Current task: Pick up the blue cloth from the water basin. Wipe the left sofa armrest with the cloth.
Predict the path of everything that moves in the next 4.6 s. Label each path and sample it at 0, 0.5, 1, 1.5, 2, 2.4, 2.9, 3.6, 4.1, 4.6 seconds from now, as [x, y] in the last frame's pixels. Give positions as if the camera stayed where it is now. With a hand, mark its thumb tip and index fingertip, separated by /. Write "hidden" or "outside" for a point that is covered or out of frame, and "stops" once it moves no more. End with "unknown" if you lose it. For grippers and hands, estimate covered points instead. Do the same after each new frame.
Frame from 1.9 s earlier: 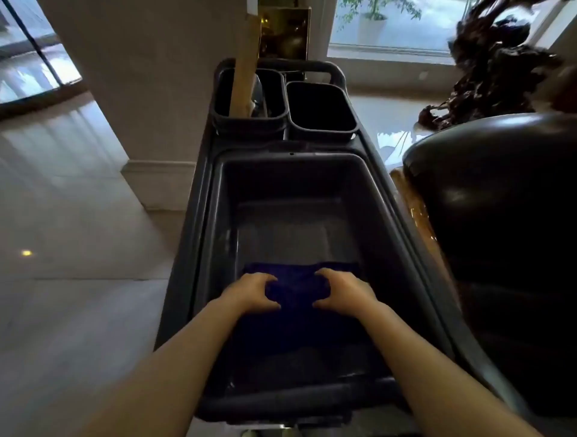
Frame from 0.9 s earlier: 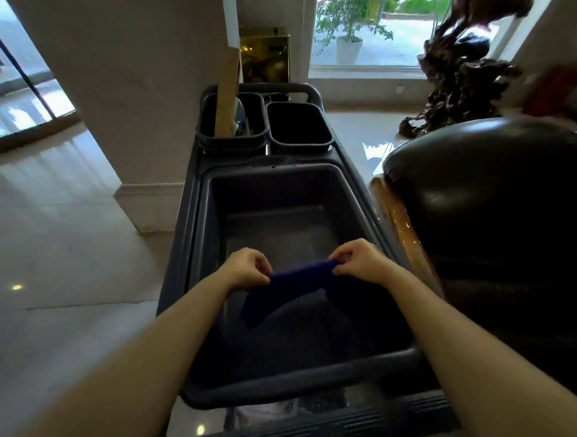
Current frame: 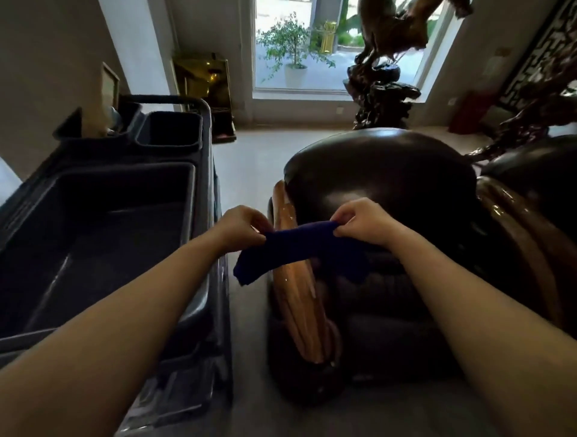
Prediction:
blue cloth: [300, 245] [317, 309] [313, 317] [309, 311] [302, 277] [294, 244] [293, 238] [289, 215] [286, 209] [284, 202]
left hand: [260, 240]/[273, 236] [292, 307]/[299, 303] [294, 313]/[297, 304] [301, 297]/[290, 283] [294, 265]/[285, 252] [288, 232]/[279, 221] [290, 236]/[282, 224] [287, 218]/[285, 206] [283, 214]/[283, 199] [282, 207]/[282, 194]
right hand: [333, 235]/[329, 226] [338, 304]/[334, 299] [325, 310]/[324, 302] [310, 293]/[322, 278] [302, 262]/[310, 247] [294, 230]/[302, 217] [293, 237]/[304, 222] [294, 221]/[293, 208] [289, 212]/[286, 198] [286, 206]/[286, 194]

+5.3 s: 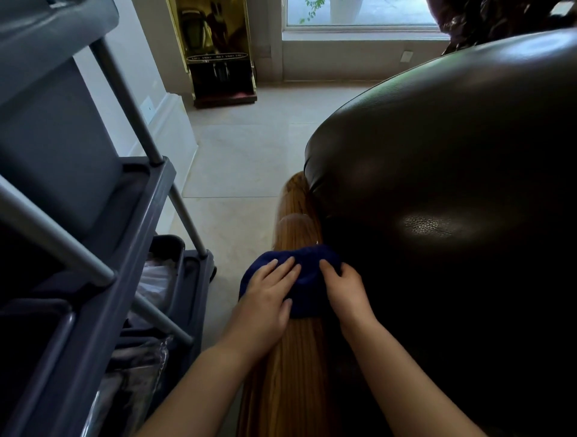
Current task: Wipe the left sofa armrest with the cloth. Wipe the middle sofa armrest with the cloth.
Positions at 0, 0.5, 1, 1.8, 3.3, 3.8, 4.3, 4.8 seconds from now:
blue cloth: [303, 281] [290, 265] [277, 252] [278, 273] [288, 365] [338, 389] hidden hidden
left hand: [293, 291]/[300, 252] [290, 271]/[264, 240] [290, 271]/[260, 243] [296, 289]/[262, 257] [266, 405]/[272, 348] [265, 401]/[294, 359] unknown
right hand: [320, 260]/[325, 256] [298, 244]/[298, 214] [264, 208]/[267, 185] [254, 238]/[246, 239] [307, 373]/[295, 312] [379, 354]/[377, 346] unknown

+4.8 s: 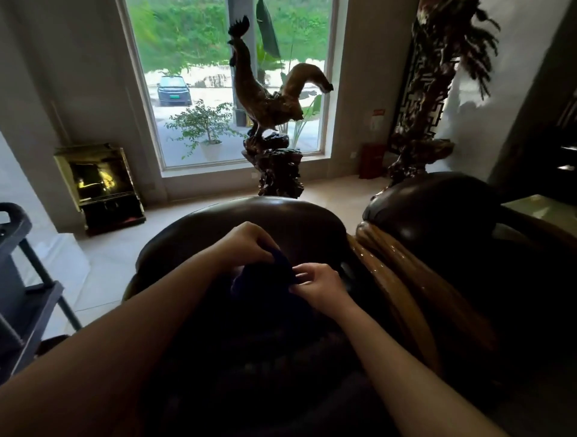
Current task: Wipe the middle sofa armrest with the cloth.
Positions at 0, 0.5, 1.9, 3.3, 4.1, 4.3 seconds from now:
blue cloth: [269, 281] [391, 283] [426, 252] [404, 305] [386, 272] [375, 262]
left hand: [270, 261]/[281, 255] [372, 262]/[379, 257] [418, 251]/[420, 245] [404, 307]/[389, 299] [385, 274]/[376, 264] [373, 263]/[366, 253]
right hand: [286, 290]/[285, 277] [411, 271]/[404, 263] [434, 248]/[428, 245] [404, 306]/[404, 292] [389, 270]/[388, 260] [375, 259]/[375, 248]

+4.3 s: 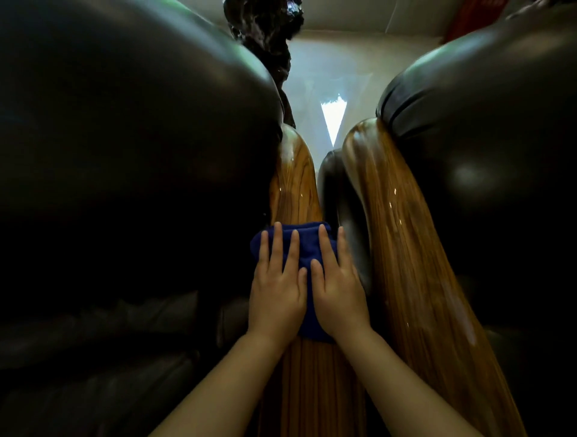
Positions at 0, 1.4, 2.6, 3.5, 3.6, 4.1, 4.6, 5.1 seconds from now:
blue cloth: [305, 268] [331, 264] hidden outside outside [471, 365] [452, 271] [415, 233]
left hand: [303, 267]/[292, 231] [314, 250]/[328, 229] unknown
right hand: [313, 259]/[327, 225] [343, 245]/[332, 224] unknown

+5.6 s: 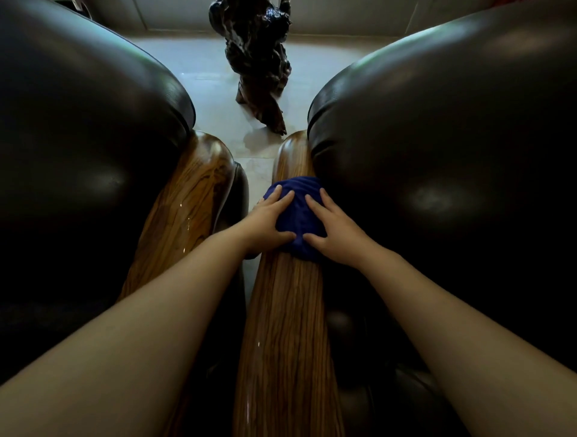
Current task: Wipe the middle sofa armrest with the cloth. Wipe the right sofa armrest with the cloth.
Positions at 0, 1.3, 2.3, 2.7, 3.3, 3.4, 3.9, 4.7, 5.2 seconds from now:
blue cloth: [298, 217] hidden hidden hidden hidden hidden outside outside outside

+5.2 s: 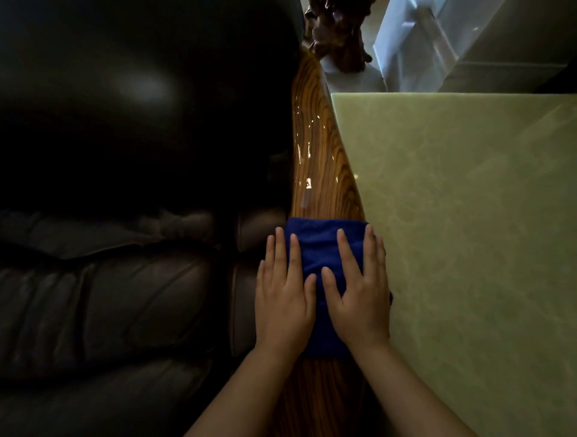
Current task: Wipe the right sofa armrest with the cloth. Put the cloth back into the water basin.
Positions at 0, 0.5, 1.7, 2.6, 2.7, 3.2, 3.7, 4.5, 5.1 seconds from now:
blue cloth: [320, 279] [325, 212] [317, 117] [335, 204] [337, 220] hidden hidden hidden hidden
left hand: [312, 275]/[290, 235] [321, 222]/[314, 185] [318, 124]/[311, 79] [320, 203]/[328, 194] [315, 204]/[324, 192] unknown
right hand: [325, 267]/[343, 230] [337, 208]/[348, 174] [317, 118]/[321, 84] [354, 200]/[339, 188] [360, 197]/[342, 183] unknown

